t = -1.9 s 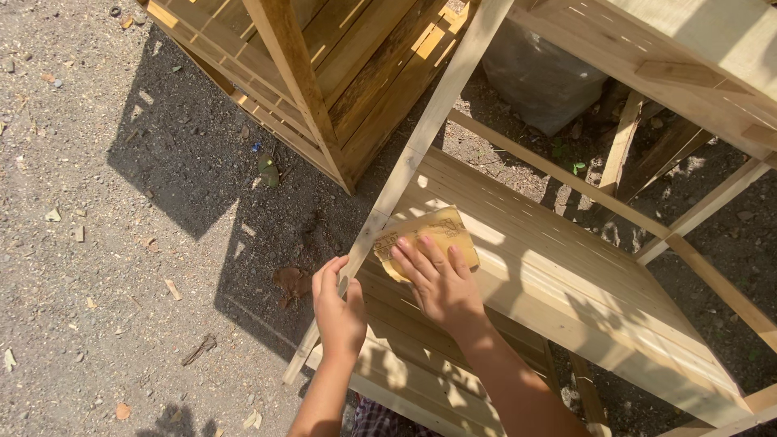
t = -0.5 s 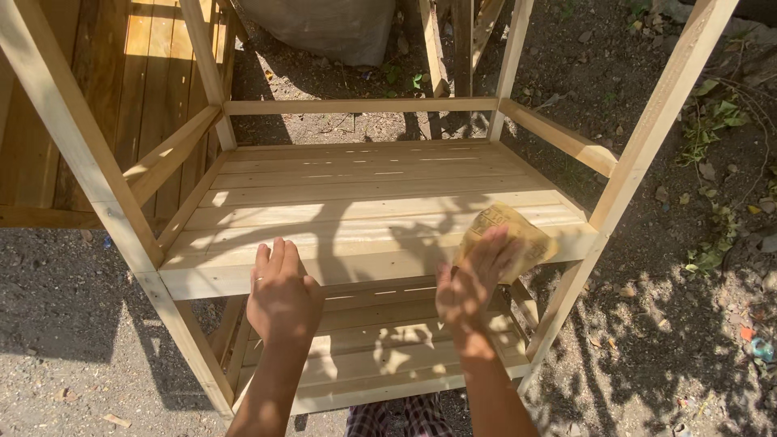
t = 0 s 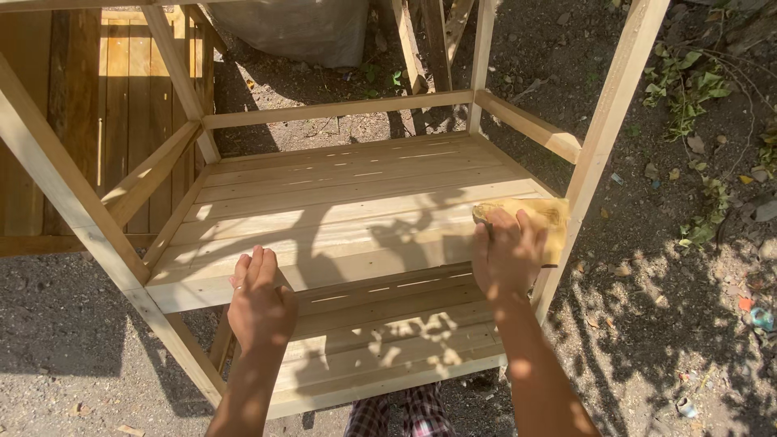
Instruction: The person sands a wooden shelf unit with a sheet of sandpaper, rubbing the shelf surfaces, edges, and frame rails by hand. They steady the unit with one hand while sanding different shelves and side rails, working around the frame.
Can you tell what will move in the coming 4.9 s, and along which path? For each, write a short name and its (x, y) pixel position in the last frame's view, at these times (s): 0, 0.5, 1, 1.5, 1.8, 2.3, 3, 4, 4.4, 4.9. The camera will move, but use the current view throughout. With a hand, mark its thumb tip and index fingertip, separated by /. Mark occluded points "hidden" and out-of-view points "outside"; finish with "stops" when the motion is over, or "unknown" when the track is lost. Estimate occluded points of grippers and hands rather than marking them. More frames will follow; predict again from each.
yellow sandpaper sheet: (527, 225) (499, 224) (490, 224) (526, 224) (361, 250) (499, 247) (486, 264) (426, 283) (421, 293) (446, 272)
left hand: (277, 288)/(267, 252) (278, 290)/(270, 250) (272, 289)/(270, 248) (269, 294)/(267, 253) (263, 298)/(264, 255) (351, 268)/(350, 226) (411, 236)/(405, 204) stops
right hand: (463, 228)/(470, 218) (448, 236)/(448, 231) (440, 235)/(438, 233) (478, 229)/(476, 220) (344, 279)/(345, 250) (452, 246)/(500, 239) (434, 261)/(491, 254) (425, 285)/(406, 266) (440, 282)/(414, 256) (421, 267)/(467, 260)

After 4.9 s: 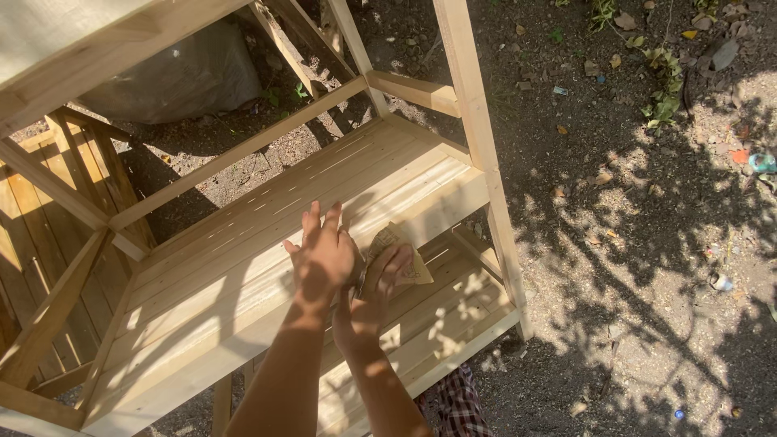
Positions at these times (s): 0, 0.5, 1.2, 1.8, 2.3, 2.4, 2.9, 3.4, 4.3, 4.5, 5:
yellow sandpaper sheet: (391, 257) (401, 254) (444, 211) (435, 211) (441, 186) (438, 215) (475, 184) (467, 153) (475, 155) stops
left hand: (343, 233)/(335, 202) (341, 239)/(334, 207) (340, 236)/(329, 207) (335, 233)/(321, 207) (391, 196)/(381, 166) (403, 193)/(389, 165) (390, 185)/(365, 174) stops
right hand: (362, 264)/(408, 236) (368, 264)/(406, 234) (403, 228)/(445, 202) (390, 236)/(432, 200) (408, 223)/(437, 184) (412, 228)/(437, 183) (447, 202)/(478, 157) (461, 182)/(485, 137) (468, 162)/(477, 174) (474, 161)/(481, 173) (475, 159)/(481, 170)

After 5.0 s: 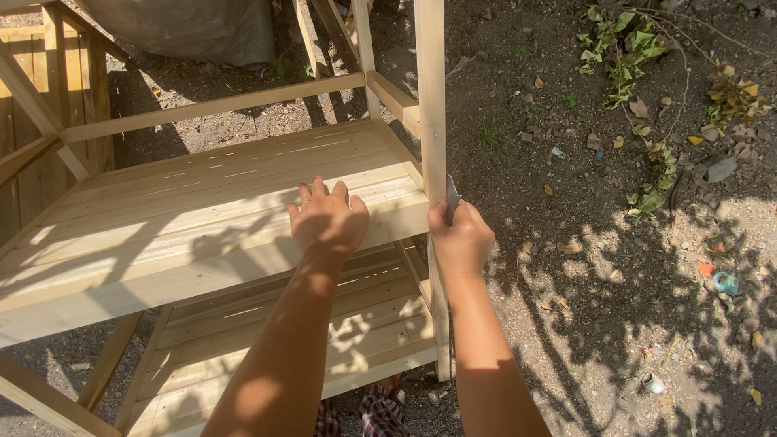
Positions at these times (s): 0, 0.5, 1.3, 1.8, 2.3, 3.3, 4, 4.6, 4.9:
yellow sandpaper sheet: (452, 198) (449, 230) (457, 191) (444, 216) (452, 234) (447, 220) (458, 172) (440, 198) (310, 218)
left hand: (353, 199)/(337, 183) (355, 203)/(340, 189) (356, 202)/(339, 187) (355, 203)/(338, 190) (354, 201)/(337, 187) (355, 199)/(338, 185) (357, 182)/(349, 161) (191, 272)/(151, 239) (150, 330)/(99, 304)
right hand: (447, 200)/(450, 212) (411, 253)/(433, 218) (416, 230)/(437, 195) (419, 238)/(438, 205) (420, 246)/(436, 209) (419, 243)/(431, 204) (430, 214)/(423, 177) (399, 228)/(402, 195) (272, 248)/(270, 210)

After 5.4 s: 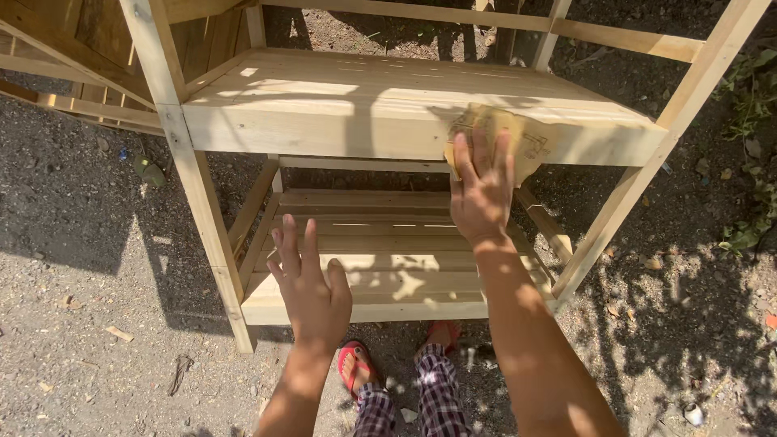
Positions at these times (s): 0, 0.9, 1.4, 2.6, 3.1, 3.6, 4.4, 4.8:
yellow sandpaper sheet: (498, 144) (594, 208) (566, 251) (583, 235) (620, 133) (604, 153) (609, 139) (591, 175)
left hand: (333, 262)/(311, 220) (480, 293)/(481, 263) (471, 274)/(464, 247) (487, 255)/(473, 223) (493, 258)/(487, 224) (494, 259)/(480, 226) (499, 252)/(499, 210) (516, 211)/(525, 177)
right hand: (460, 168)/(461, 134) (568, 235)/(601, 205) (558, 262)/(581, 236) (552, 253)/(562, 255) (594, 156)/(632, 140) (589, 160)/(613, 156) (596, 146)/(626, 132) (577, 177)/(603, 170)

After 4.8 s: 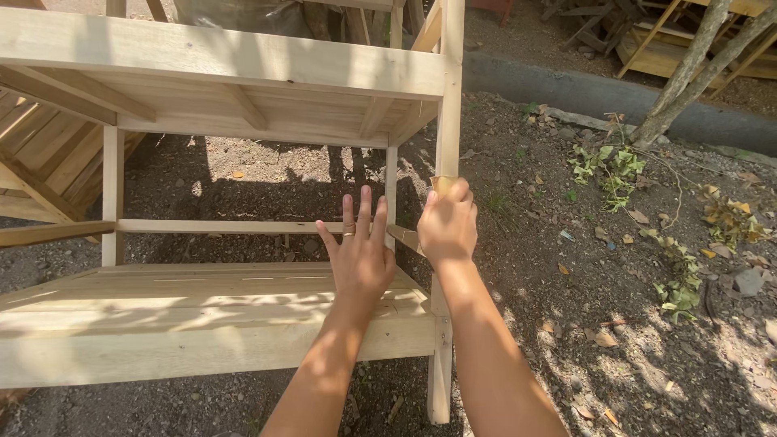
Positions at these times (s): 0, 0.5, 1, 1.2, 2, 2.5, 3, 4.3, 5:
yellow sandpaper sheet: (446, 187) (450, 225) (451, 264) (452, 204) (452, 337) (443, 279) (437, 242) (443, 228) (451, 255)
left hand: (382, 236)/(376, 190) (388, 254)/(381, 215) (399, 285)/(390, 243) (397, 288)/(387, 245) (393, 291)/(385, 248) (394, 286)/(379, 249) (394, 288)/(378, 251) (398, 288)/(384, 256) (397, 286)/(387, 259)
right hand: (432, 190)/(455, 181) (438, 233)/(459, 219) (443, 272)/(464, 248) (450, 222)/(477, 198) (458, 327)/(446, 323) (456, 272)/(457, 256) (455, 222)/(452, 214) (455, 215)/(452, 216) (434, 268)/(467, 239)

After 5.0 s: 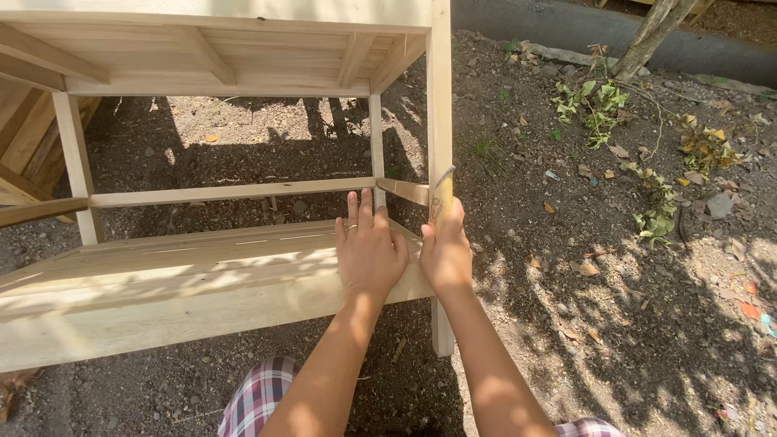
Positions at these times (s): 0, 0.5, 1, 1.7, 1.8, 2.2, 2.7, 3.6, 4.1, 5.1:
yellow sandpaper sheet: (442, 199) (443, 203) (441, 199) (435, 112) (434, 148) (431, 122) (429, 173) (434, 188) (435, 227) (433, 280)
left hand: (391, 234)/(378, 209) (389, 234)/(373, 200) (388, 233)/(365, 203) (390, 233)/(364, 190) (390, 231)/(360, 186) (388, 230)/(358, 194) (386, 233)/(359, 204) (393, 233)/(368, 200) (390, 229)/(365, 199) (396, 244)/(389, 208)
right hand: (426, 214)/(457, 182) (429, 235)/(454, 210) (428, 220)/(452, 206) (422, 155)/(444, 155) (423, 182)/(445, 180) (420, 159)/(442, 156) (426, 190)/(439, 173) (433, 221)/(448, 194) (431, 222)/(444, 200) (433, 283)/(438, 266)

